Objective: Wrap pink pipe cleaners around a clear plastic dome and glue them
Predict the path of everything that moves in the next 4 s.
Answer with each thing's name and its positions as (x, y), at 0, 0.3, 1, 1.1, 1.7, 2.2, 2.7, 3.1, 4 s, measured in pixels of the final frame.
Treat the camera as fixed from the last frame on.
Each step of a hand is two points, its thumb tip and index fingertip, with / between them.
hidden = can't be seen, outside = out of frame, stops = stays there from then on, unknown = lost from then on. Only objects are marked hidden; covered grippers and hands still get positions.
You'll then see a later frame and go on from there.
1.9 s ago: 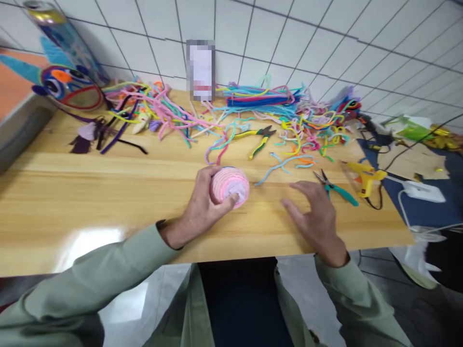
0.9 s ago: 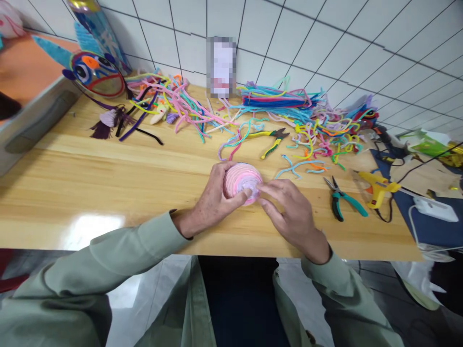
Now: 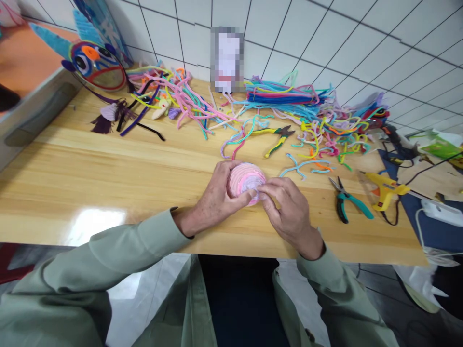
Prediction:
left hand: (253, 192)/(244, 165) (254, 192)/(244, 165) (250, 190)/(241, 164) (250, 190)/(240, 164) (243, 181)/(240, 163) (245, 181)/(239, 164) (249, 183)/(243, 167) (252, 186)/(239, 165) (253, 190)/(238, 169)
right hand: (263, 194)/(254, 189) (262, 194)/(256, 190) (260, 194)/(252, 191) (259, 194)/(251, 191) (257, 193)/(248, 188) (256, 194)/(247, 190) (256, 195)/(252, 186) (254, 195)/(255, 184) (243, 203)/(248, 188)

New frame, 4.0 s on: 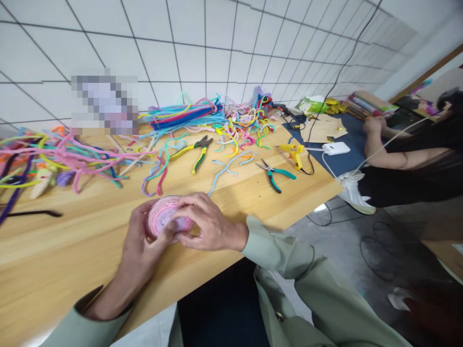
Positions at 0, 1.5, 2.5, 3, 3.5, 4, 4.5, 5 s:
pink pipe-cleaner-wrapped dome: (169, 219) (168, 216) (172, 216) (182, 211) (176, 211) (176, 210) (173, 207) (173, 207)
yellow hot glue gun: (295, 152) (295, 152) (295, 152) (300, 150) (285, 153) (234, 205) (227, 201) (224, 203)
left hand: (178, 216)/(163, 202) (176, 218)/(163, 198) (179, 215)/(161, 199) (183, 220)/(167, 199) (183, 219)/(165, 195) (182, 218)/(165, 195) (175, 213)/(160, 193) (177, 214)/(160, 192)
right hand: (177, 233)/(173, 217) (181, 232)/(168, 216) (201, 215)/(199, 205) (289, 153)/(300, 158) (269, 168)/(274, 163) (229, 210)/(217, 203) (222, 208)/(211, 203) (219, 210)/(211, 205)

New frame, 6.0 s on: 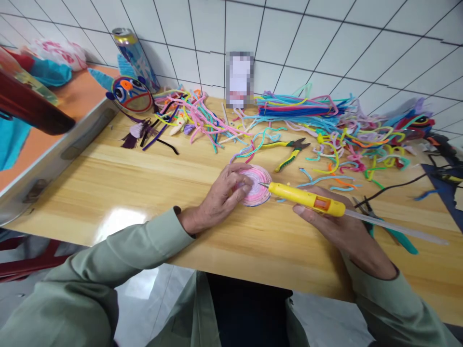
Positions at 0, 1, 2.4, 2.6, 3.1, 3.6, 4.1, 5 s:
pink pipe-cleaner-wrapped dome: (253, 185) (268, 185) (272, 187) (274, 189) stops
yellow hot glue gun: (307, 200) hidden (341, 194) (341, 195) (332, 195) (330, 196) (327, 195) (326, 195)
left hand: (248, 187)/(251, 187) (268, 189)/(276, 180) (270, 192)/(275, 184) (273, 197)/(278, 192) (271, 198)/(275, 195) stops

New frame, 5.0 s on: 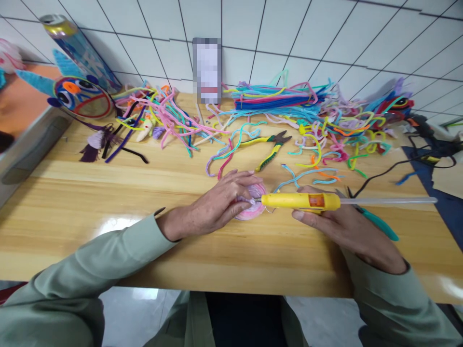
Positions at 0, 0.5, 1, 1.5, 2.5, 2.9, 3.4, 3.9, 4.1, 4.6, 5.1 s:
yellow hot glue gun: (301, 200) (319, 206) outside (457, 208) (415, 196) stops
teal-handled needle-nose pliers: (370, 217) (370, 217) (370, 217) (370, 217) (370, 217) (356, 211) (325, 216) (276, 214) (275, 214) stops
left hand: (247, 206)/(252, 204) (245, 204)/(247, 205) (239, 200)/(241, 201) (240, 200)/(239, 201) (240, 198)/(240, 199) stops
right hand: (291, 211)/(297, 215) (308, 221)/(307, 216) (444, 206)/(439, 211) unknown

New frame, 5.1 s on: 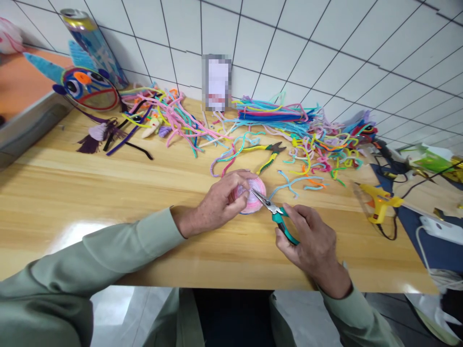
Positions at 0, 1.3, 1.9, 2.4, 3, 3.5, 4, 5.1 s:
left hand: (247, 194)/(248, 194) (243, 196)/(248, 199) (243, 196)/(248, 201) (244, 196)/(249, 200) (248, 194)/(249, 185) (250, 191)/(246, 182) (249, 192)/(248, 179) (247, 199)/(243, 181)
right hand: (282, 224)/(282, 205) (276, 229)/(279, 209) (279, 229)/(283, 209) (275, 229)/(279, 211) (272, 228)/(278, 211) (272, 229)/(276, 210) (276, 230)/(280, 213) (276, 232)/(278, 213)

